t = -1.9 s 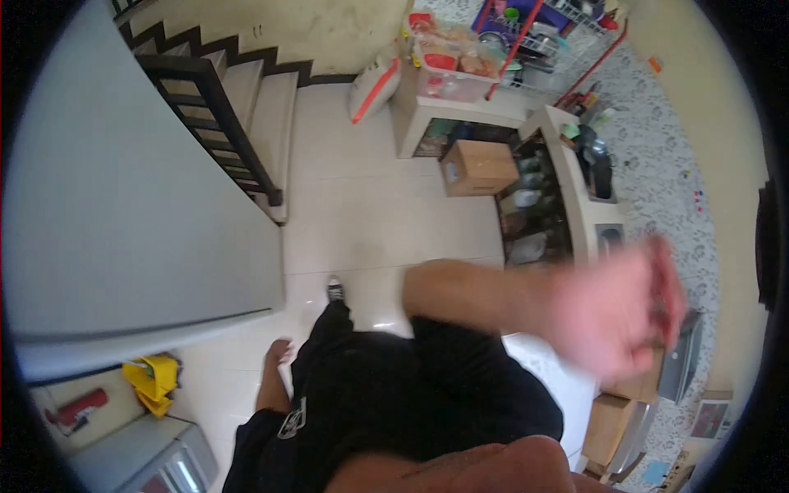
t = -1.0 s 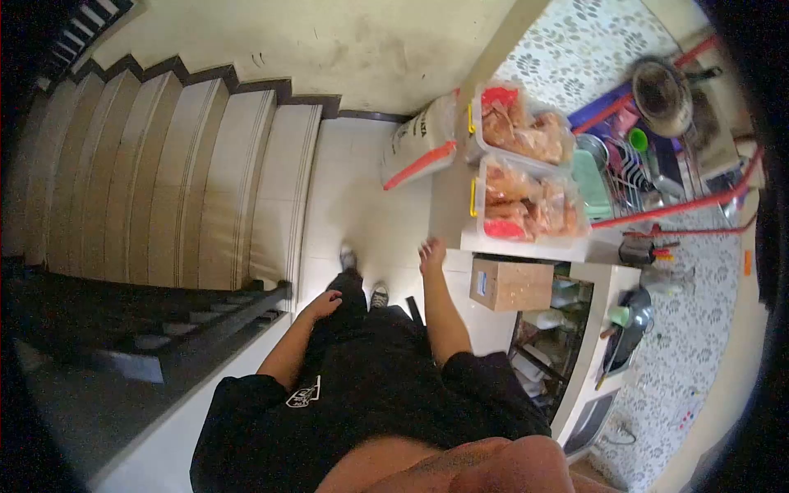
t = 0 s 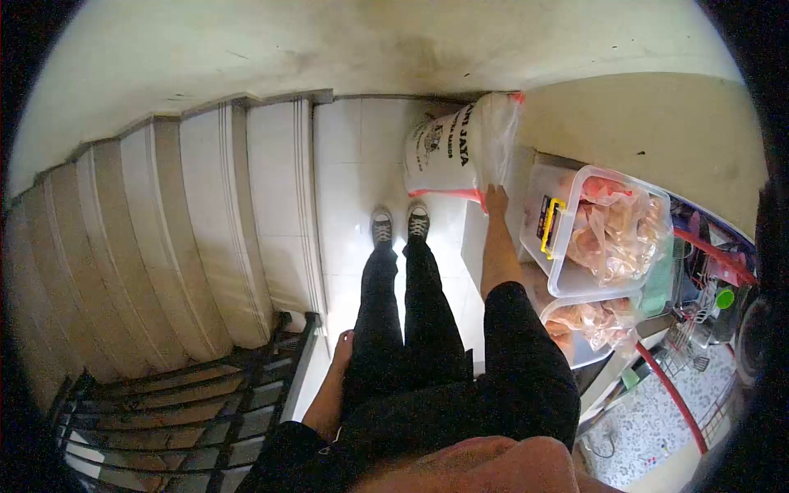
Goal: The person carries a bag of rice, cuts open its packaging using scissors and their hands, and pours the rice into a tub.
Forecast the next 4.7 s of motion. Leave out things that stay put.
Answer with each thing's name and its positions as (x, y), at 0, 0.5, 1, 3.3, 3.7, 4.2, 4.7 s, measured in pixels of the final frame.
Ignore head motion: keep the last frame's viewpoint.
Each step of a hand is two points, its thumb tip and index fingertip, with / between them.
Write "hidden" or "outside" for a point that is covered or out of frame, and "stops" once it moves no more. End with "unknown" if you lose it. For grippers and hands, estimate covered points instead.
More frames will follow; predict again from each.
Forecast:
white rice sack with orange trim: (462, 148) (460, 156) (431, 193) (395, 304) (391, 324) (382, 355) (365, 380)
left hand: (352, 329)/(353, 329) (339, 307)/(336, 302) (405, 231)/(410, 239) (368, 354)/(370, 355) (362, 372)/(363, 373) (352, 391)/(353, 391) (343, 407)/(340, 406)
right hand: (486, 187)/(494, 186) (462, 225)/(463, 213) (406, 251)/(407, 245) (411, 355)/(411, 356) (402, 382)/(401, 382) (384, 399)/(385, 398) (364, 417)/(365, 416)

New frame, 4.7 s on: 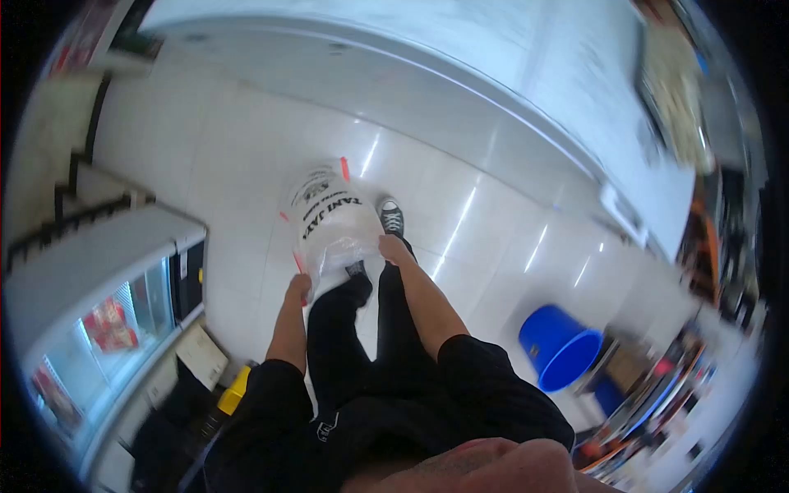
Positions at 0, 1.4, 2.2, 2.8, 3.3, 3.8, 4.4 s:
white rice sack with orange trim: (330, 222) (535, 267) (541, 235) stops
blue plastic tub: (558, 348) (558, 348) (559, 355) (539, 339) (531, 333) stops
silver metal scissors: hidden (662, 139) (662, 139) (662, 139) (662, 142) (661, 141) (584, 345)
left hand: (308, 276)/(314, 283) (589, 261)/(586, 256) (435, 292)/(424, 289) (519, 325)/(502, 318) (669, 159)/(671, 142) (662, 167)/(651, 158) (587, 354)/(590, 346)
right hand: (380, 248)/(382, 246) (537, 286)/(532, 284) (567, 354)/(574, 360) (541, 328)/(543, 328) (491, 366)/(488, 363) (569, 307)/(566, 301) (590, 345)/(586, 331)

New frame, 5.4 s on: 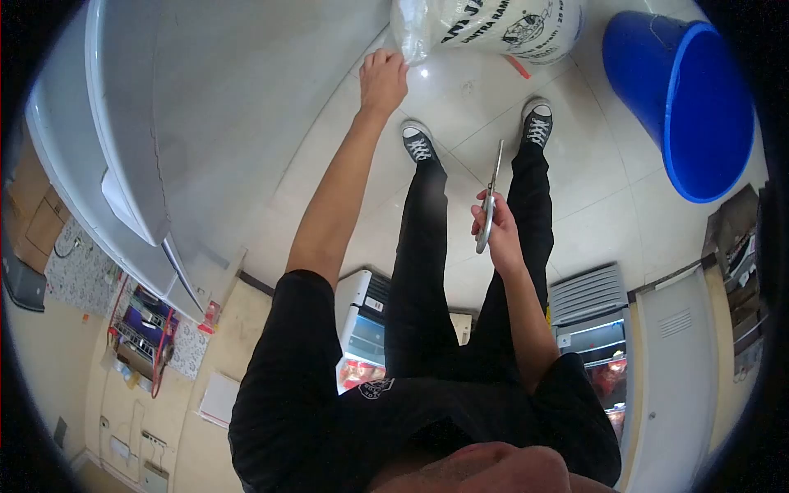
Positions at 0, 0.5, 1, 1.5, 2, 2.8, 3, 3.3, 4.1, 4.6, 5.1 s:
white rice sack with orange trim: (487, 25) (486, 28) (481, 37) (514, 10) outside outside outside outside outside outside outside
silver metal scissors: (489, 200) (572, 192) (495, 178) (543, 202) (627, 172) (575, 52) (556, 31) outside outside outside outside
left hand: (405, 68)/(399, 61) (368, 81)/(366, 80) (348, 111)/(342, 99) outside outside outside outside outside outside outside outside
right hand: (478, 206)/(480, 199) (559, 191)/(559, 187) (485, 185)/(483, 180) (534, 205)/(531, 199) (623, 172)/(617, 165) (579, 49)/(560, 48) (548, 16)/(545, 21) outside outside outside outside

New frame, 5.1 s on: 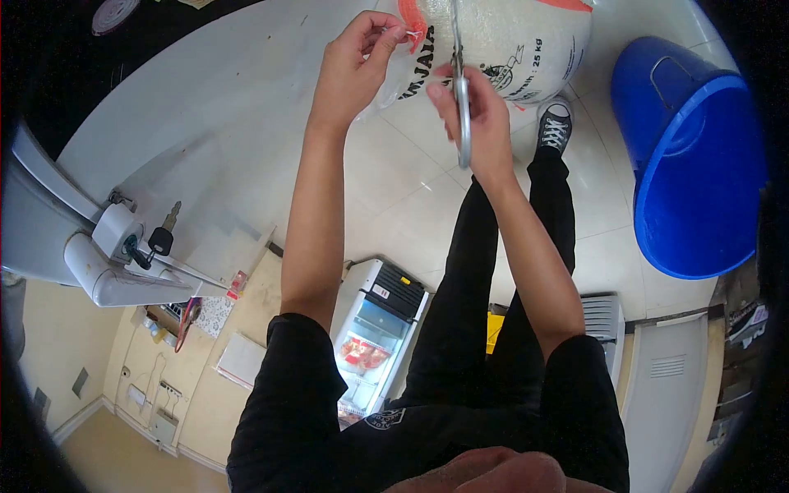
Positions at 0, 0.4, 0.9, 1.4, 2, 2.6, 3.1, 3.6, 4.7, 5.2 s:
white rice sack with orange trim: (493, 43) (487, 48) (487, 49) (489, 48) (474, 43) (487, 36) (487, 36) (488, 34) (500, 29) (502, 28)
silver metal scissors: (460, 84) (430, 139) (437, 121) (443, 107) (488, 162) (546, 157) hidden hidden hidden hidden
left hand: (398, 32)/(401, 27) (413, 29)/(417, 31) (419, 27)/(420, 29) (422, 31)/(425, 27) (393, 16)/(394, 18) (480, 157)/(479, 156) (434, 117)/(427, 80) (419, 73)/(411, 61) (418, 42)/(418, 38) (419, 45)/(419, 42)
right hand: (427, 91)/(442, 86) (431, 130)/(408, 162) (447, 104)/(413, 139) (451, 85)/(421, 126) (468, 168)/(470, 175) (514, 163)/(520, 163) unknown

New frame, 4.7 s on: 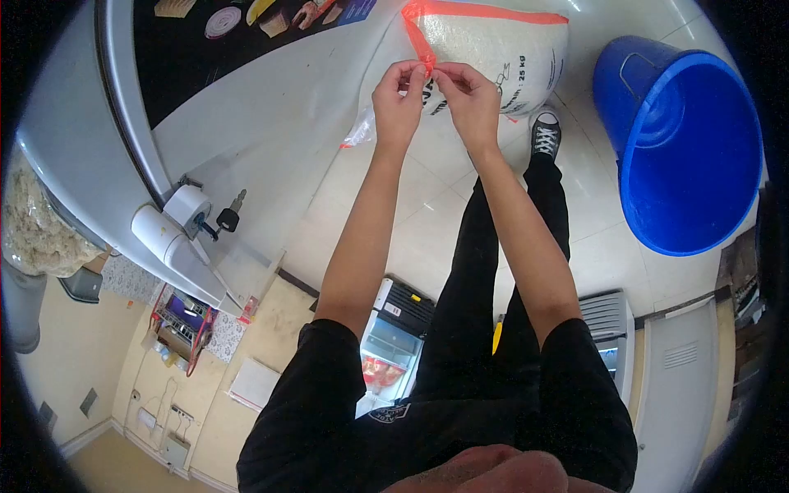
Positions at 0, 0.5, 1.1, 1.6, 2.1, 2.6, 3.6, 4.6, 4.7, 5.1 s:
left hand: (422, 69)/(422, 65) (423, 72)/(423, 69) (445, 78)/(441, 71) (443, 75)/(440, 69) (418, 78)/(419, 73) (423, 79)/(422, 76) (420, 81)/(419, 78) (404, 78)/(409, 72) (412, 79)/(416, 73) (414, 75)/(413, 68)
right hand: (440, 74)/(439, 68) (441, 73)/(443, 73) (462, 72)/(457, 74) (463, 74)/(453, 71) (438, 75)/(433, 70) (433, 82)/(435, 72) (432, 84)/(434, 79) (430, 82)/(429, 78) (432, 83)/(431, 79) (436, 80)/(429, 71)

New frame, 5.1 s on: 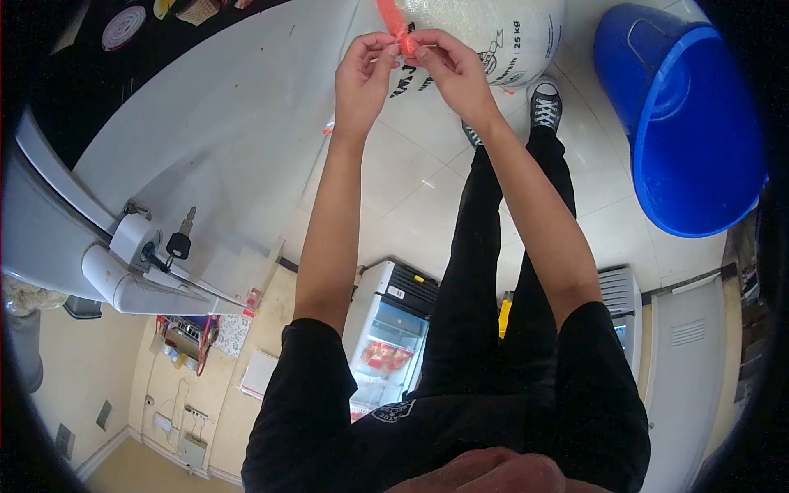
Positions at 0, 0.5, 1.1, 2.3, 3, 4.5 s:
white rice sack with orange trim: (481, 31) (483, 37) (479, 35) (487, 41) (493, 38) (416, 82)
left hand: (392, 46)/(390, 38) (374, 49)/(378, 39) (396, 52)/(395, 46) (405, 50)/(404, 44) (409, 53)/(402, 50) (411, 59)/(389, 49)
right hand: (418, 49)/(409, 41) (385, 57)/(388, 42) (411, 56)/(408, 49) (417, 49)/(410, 44) (431, 45)/(422, 36) (462, 119)/(441, 100)

